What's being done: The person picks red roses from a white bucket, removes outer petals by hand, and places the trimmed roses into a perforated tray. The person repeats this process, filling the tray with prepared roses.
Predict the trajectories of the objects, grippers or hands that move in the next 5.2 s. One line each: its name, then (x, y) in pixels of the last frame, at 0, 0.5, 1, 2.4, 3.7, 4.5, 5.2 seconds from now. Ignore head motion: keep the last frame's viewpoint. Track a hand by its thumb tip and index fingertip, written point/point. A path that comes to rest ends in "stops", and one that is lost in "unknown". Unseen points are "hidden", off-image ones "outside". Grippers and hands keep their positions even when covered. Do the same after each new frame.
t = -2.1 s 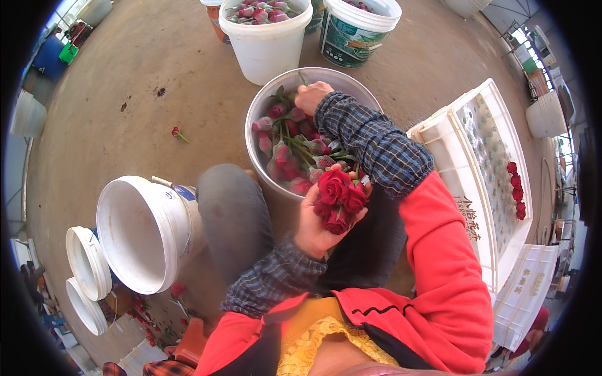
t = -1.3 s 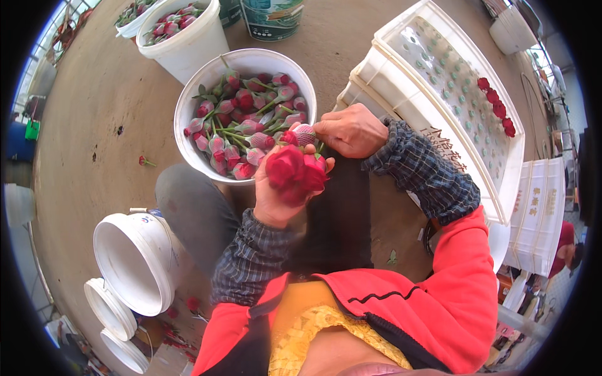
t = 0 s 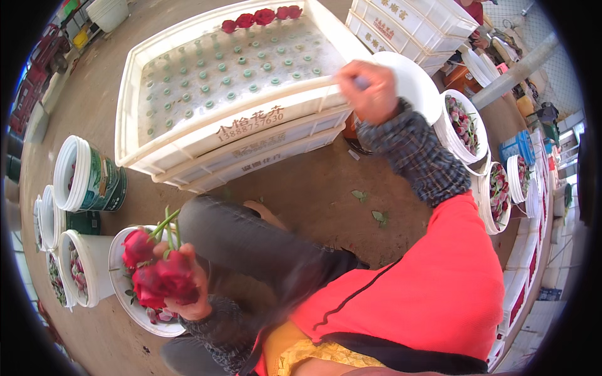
bunch of red roses: (158, 271) (248, 205) (267, 195) (171, 71) (191, 85) (186, 93) (187, 93)
orange bucket stack with white rims: (400, 94) (393, 102) (399, 139) (248, 112) stops
red rose: hidden hidden hidden (220, 16) hidden (194, 32) (194, 32)
red rose: hidden hidden hidden (162, 59) (200, 25) (189, 38) (189, 38)
red rose: hidden hidden hidden (190, 67) (198, 73) (184, 26) (173, 47)
left hand: (146, 278)/(151, 246) (218, 194)/(250, 181) (236, 184)/(272, 172) (152, 72)/(167, 57) (173, 78)/(185, 69) (165, 84)/(176, 76) (161, 89)/(175, 79)
right hand: (339, 83)/(340, 87) (402, 106)/(403, 115) (406, 163)/(413, 160) (214, 20)/(220, 13) (196, 27)/(202, 20) (180, 28)/(179, 25) (175, 40)/(178, 29)

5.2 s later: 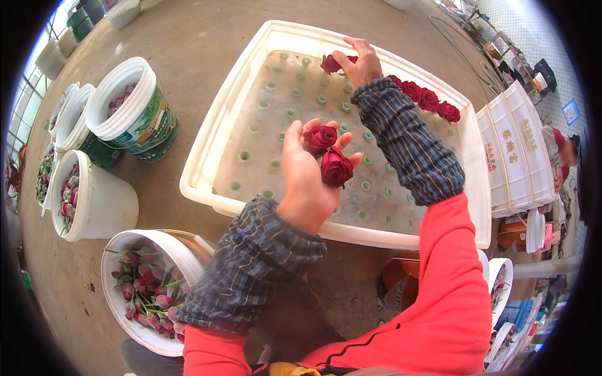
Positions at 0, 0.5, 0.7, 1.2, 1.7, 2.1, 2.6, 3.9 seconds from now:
bunch of red roses: (329, 155) (341, 172) (334, 163) (334, 159) hidden hidden hidden hidden
red rose: (321, 138) (334, 110) (333, 40) (332, 61) stops
red rose: (336, 168) (342, 175) (331, 164) (325, 156) (326, 158) (327, 22) (301, 33) (93, 287)
left hand: (299, 123)/(322, 122) (307, 114)/(335, 113) (300, 116)/(310, 117) (301, 120)/(309, 120) (283, 122)/(302, 117) (288, 120)/(292, 113) (296, 121)/(309, 112) (163, 350)/(166, 347)
right hand: (334, 54)/(343, 42) (341, 92)/(329, 97) (339, 35)/(333, 38) (309, 40)/(318, 34) (336, 173)/(311, 139) (323, 25)/(322, 25) (297, 31)/(306, 27) (140, 278)/(135, 273)

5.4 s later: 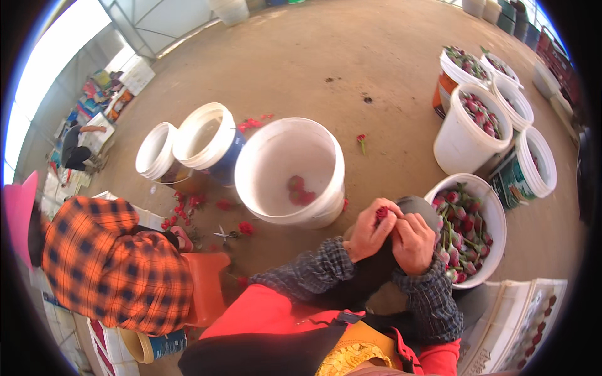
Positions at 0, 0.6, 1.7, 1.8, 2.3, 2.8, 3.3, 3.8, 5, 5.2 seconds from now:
bunch of red roses: (382, 215) (371, 207) (423, 233) (428, 239) (429, 268) (406, 210) (400, 222) (394, 210) (388, 242) (382, 238)
red rose: hidden hidden hidden hidden (456, 249) (434, 208) (403, 214) (397, 201) hidden hidden
white mesh sleeves: hidden hidden hidden hidden hidden (430, 214) (405, 216) (470, 222) (411, 227) (405, 223)
left hand: (390, 212)/(396, 209) (368, 201)/(383, 198) (420, 206)/(430, 232) (426, 211)/(440, 233) (434, 279)/(441, 270) (412, 192)/(415, 199) (401, 197)/(417, 204) (383, 184)/(410, 187) (401, 214)/(419, 212) (391, 210)/(412, 211)
right hand: (394, 229)/(396, 227) (384, 229)/(390, 222) (461, 242)/(463, 243) (460, 244)/(460, 242) (466, 246)/(466, 243) (434, 225)/(434, 225) (411, 235)/(415, 230) (476, 228)/(470, 220) (412, 241)/(417, 238) (409, 244)/(415, 243)

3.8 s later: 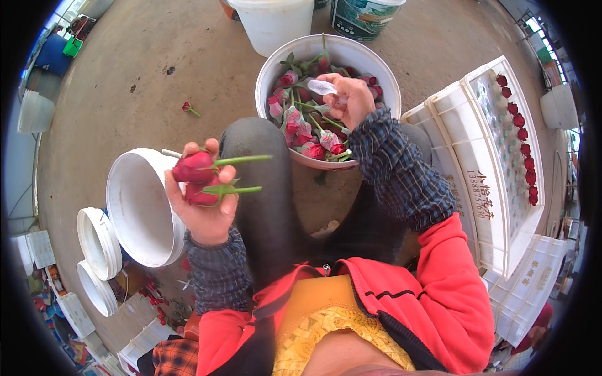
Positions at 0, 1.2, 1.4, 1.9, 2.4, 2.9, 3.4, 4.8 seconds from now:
bunch of red roses: (201, 179) (224, 213) (221, 211) (225, 209) (249, 206) (237, 199) (204, 207) (230, 205)
red rose: hidden (224, 173) (220, 173) (212, 192) (237, 180) (222, 175) (179, 193) hidden
red rose: hidden hidden hidden (330, 141) (333, 142) (295, 84) (212, 191) (247, 197)
white mesh sleeves: (322, 87) (234, 173) (231, 171) (338, 80) hidden hidden hidden (319, 89)
left hand: (165, 173)/(193, 142) (201, 182)/(233, 147) (196, 185)/(229, 152) (196, 186)/(214, 153) (228, 177)/(261, 164) (214, 176)/(241, 155) (179, 193)/(198, 168) (205, 183)/(231, 158)
right hand: (333, 88)/(319, 86) (253, 182)/(254, 175) (262, 179)/(264, 175) (349, 79)/(342, 83) (336, 128)/(324, 134) (302, 118)/(297, 111) (263, 177)/(257, 174) (325, 91)/(322, 91)

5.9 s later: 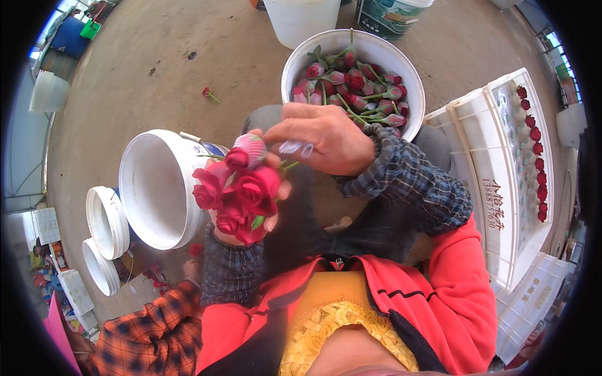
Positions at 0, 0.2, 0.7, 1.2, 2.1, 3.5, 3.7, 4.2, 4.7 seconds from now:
bunch of red roses: (238, 193) (225, 199) (228, 186) (223, 156) (257, 126) (202, 184) (217, 175) (203, 159) (439, 161)
red rose: (245, 153) (228, 162) (230, 152) (210, 121) (252, 85) hidden hidden hidden hidden
red rose: hidden hidden hidden hidden (333, 47) (248, 159) (266, 148) hidden hidden
white mesh sleeves: (295, 149) (276, 150) (278, 157) (370, 61) (357, 65) (278, 171) (286, 166) (279, 161) (505, 307)
left hand: (211, 160)/(255, 131) (197, 164)/(239, 138) (200, 157)/(250, 130) (203, 136)/(237, 109) (233, 106)/(278, 81) (171, 163)/(213, 136) (189, 152)/(229, 127) (186, 150)/(220, 121) (436, 120)/(469, 147)
right hand: (289, 150)/(276, 143) (263, 158)/(256, 149) (282, 150)/(276, 140) (375, 52)/(357, 55) (339, 70)/(328, 81) (285, 158)/(274, 152) (289, 154)/(284, 145) (300, 156)/(308, 151) (505, 304)/(502, 307)

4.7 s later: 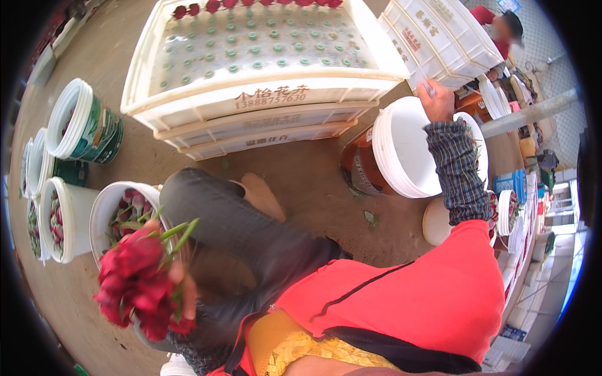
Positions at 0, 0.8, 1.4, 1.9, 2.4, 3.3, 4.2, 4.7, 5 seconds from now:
bunch of red roses: (141, 280) (222, 126) (225, 149) (218, 149) (212, 153) (210, 144) (224, 139) (220, 131) (216, 147)
red rose: hidden (302, 25) (187, 5) (175, 22) stops
red rose: hidden (224, 88) (234, 129) (229, 129) (204, 106) (189, 15) stops
red rose: hidden hidden hidden hidden hidden hidden outside (204, 10) (204, 10)
left hand: (114, 277)/(129, 236) (188, 105)/(238, 83) (188, 128)/(250, 125) (179, 129)/(243, 123) (178, 130)/(227, 114) (179, 129)/(219, 110) (191, 126)/(222, 109) (188, 122)/(218, 104) (184, 133)/(219, 105)
right hand: (421, 85)/(424, 88) (305, 36)/(281, 21) (188, 4)/(193, 2) (169, 11)/outside (195, 121)/(173, 113) (181, 8)/outside outside outside (219, 118)/(204, 113)

